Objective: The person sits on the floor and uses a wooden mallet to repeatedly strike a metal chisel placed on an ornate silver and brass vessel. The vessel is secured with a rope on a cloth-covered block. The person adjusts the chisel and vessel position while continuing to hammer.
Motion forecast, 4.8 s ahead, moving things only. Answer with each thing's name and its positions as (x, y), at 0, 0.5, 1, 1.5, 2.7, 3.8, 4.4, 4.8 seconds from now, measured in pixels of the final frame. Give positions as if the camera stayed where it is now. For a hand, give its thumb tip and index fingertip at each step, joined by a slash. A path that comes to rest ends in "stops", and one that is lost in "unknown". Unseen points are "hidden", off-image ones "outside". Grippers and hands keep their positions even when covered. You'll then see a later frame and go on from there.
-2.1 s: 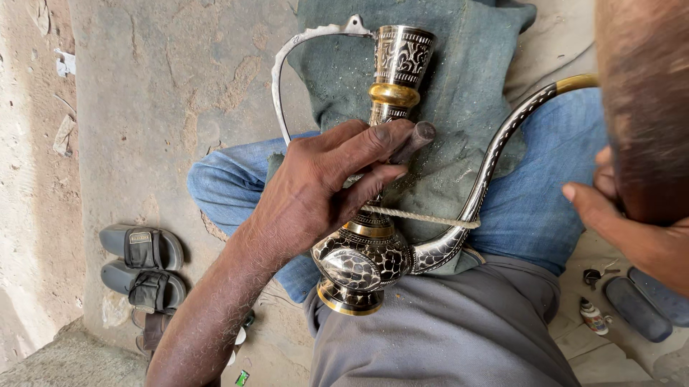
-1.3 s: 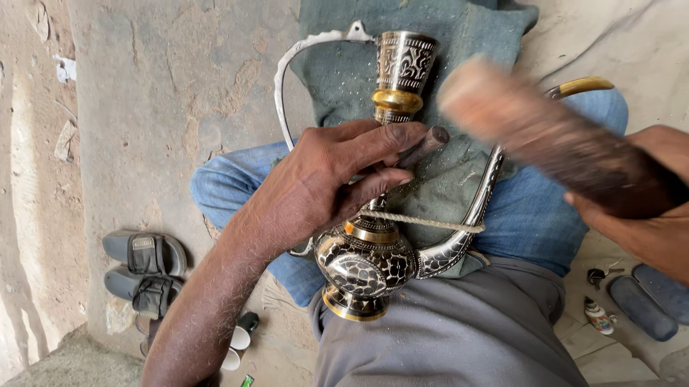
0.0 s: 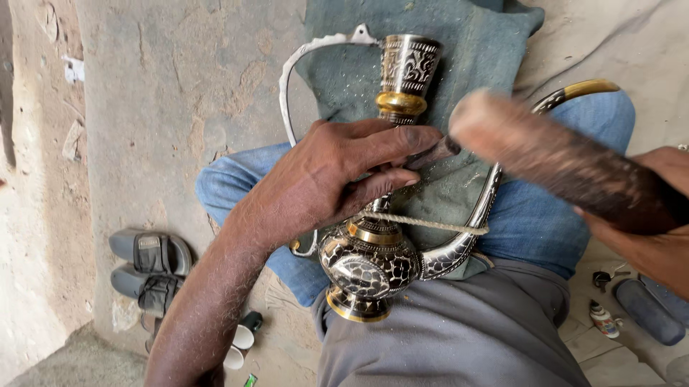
wooden mallet: (571, 163) (624, 141) outside (554, 69) outside hidden hidden hidden
metal chisel: (430, 155) (421, 154) (368, 133) (393, 136) (409, 135) (416, 124) (417, 128) (403, 126)
left hand: (416, 179)/(437, 131) (414, 178)/(434, 130) (386, 166)/(363, 114) (403, 171)/(386, 124) (406, 170)/(404, 109) (416, 168)/(422, 104) (417, 168)/(419, 105) (412, 166)/(408, 110)
right hand: (577, 221)/(592, 216) (596, 225)/(599, 196) (654, 134)/(661, 113) (642, 74)/(640, 54) outside outside (680, 50)/outside (669, 69)/outside

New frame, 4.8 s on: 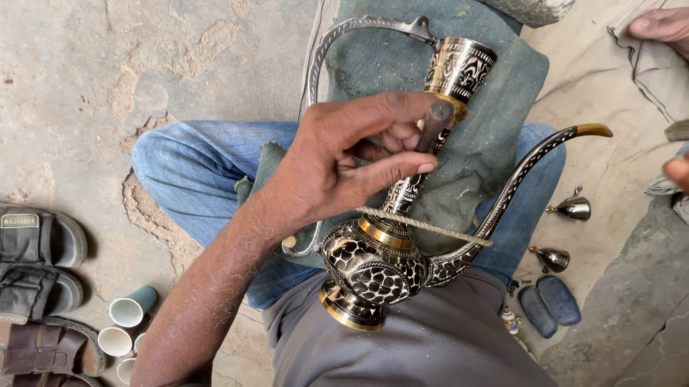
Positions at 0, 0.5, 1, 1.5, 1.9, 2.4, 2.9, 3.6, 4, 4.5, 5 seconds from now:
wooden mallet: hidden (638, 111) (639, 210) (559, 175) (624, 239) (635, 174) (630, 230) (604, 135) (571, 164) (658, 180) (628, 204)
metal chisel: (432, 131) (454, 145) (463, 147) (464, 150) (463, 151) (456, 147) (462, 143) (454, 147) (458, 148) (457, 151) (318, 138)
left hand: (432, 173)/(441, 116) (442, 175)/(454, 125) (454, 177)/(467, 131) (452, 179)/(474, 131) (445, 182)/(468, 131) (440, 181)/(460, 127) (443, 177)/(461, 122) (443, 183)/(466, 125) (446, 181)/(464, 124) (441, 182)/(459, 129) (360, 166)/(350, 138)
right hand: (591, 127)/(614, 106) (562, 198)/(590, 174) (565, 216)/(590, 201) (559, 226)/(582, 229) (562, 235)/(580, 228) (572, 222)/(593, 237) (570, 220)/(588, 223) (576, 225)/(592, 225) (577, 219)/(594, 218) (605, 213)/(622, 228) (578, 233)/(560, 218)

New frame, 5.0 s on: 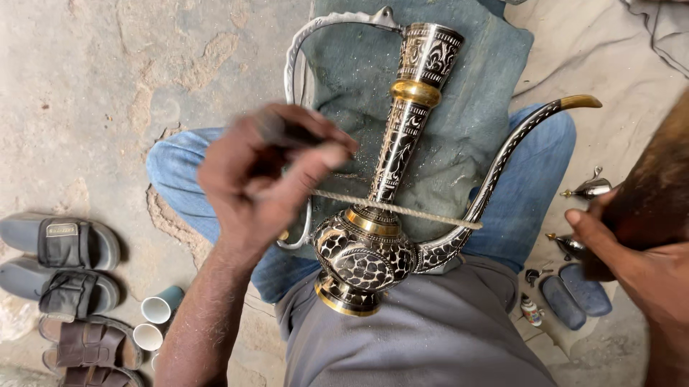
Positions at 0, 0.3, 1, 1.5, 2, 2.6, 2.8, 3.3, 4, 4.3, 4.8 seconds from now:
wooden mallet: (651, 183) (530, 195) (533, 202) (528, 208) (583, 253) (602, 168) (564, 130) (606, 180) (615, 232) (566, 167) (563, 169)
metal chisel: (296, 134) (322, 148) (309, 125) (325, 106) (412, 94) (438, 101) (439, 102) (447, 103) (448, 107) stops
left hand: (338, 159)/(328, 132) (339, 152)/(337, 131) (323, 141)/(320, 124) (349, 135)/(344, 118) (407, 129)/(421, 70) (421, 130)/(447, 77) (422, 136)/(448, 82) (429, 133)/(450, 80) (431, 137)/(458, 84) (432, 136)/(457, 83) (429, 138)/(451, 88)
right hand: (598, 217)/(576, 202) (500, 206)/(513, 196) (493, 197)/(497, 195) (505, 216)/(509, 213) (539, 262)/(537, 230) (536, 222)/(557, 206) (534, 220)/(553, 197) (539, 221)/(557, 198) (549, 224)/(566, 216) (555, 224)/(572, 222) (563, 215)/(580, 225)

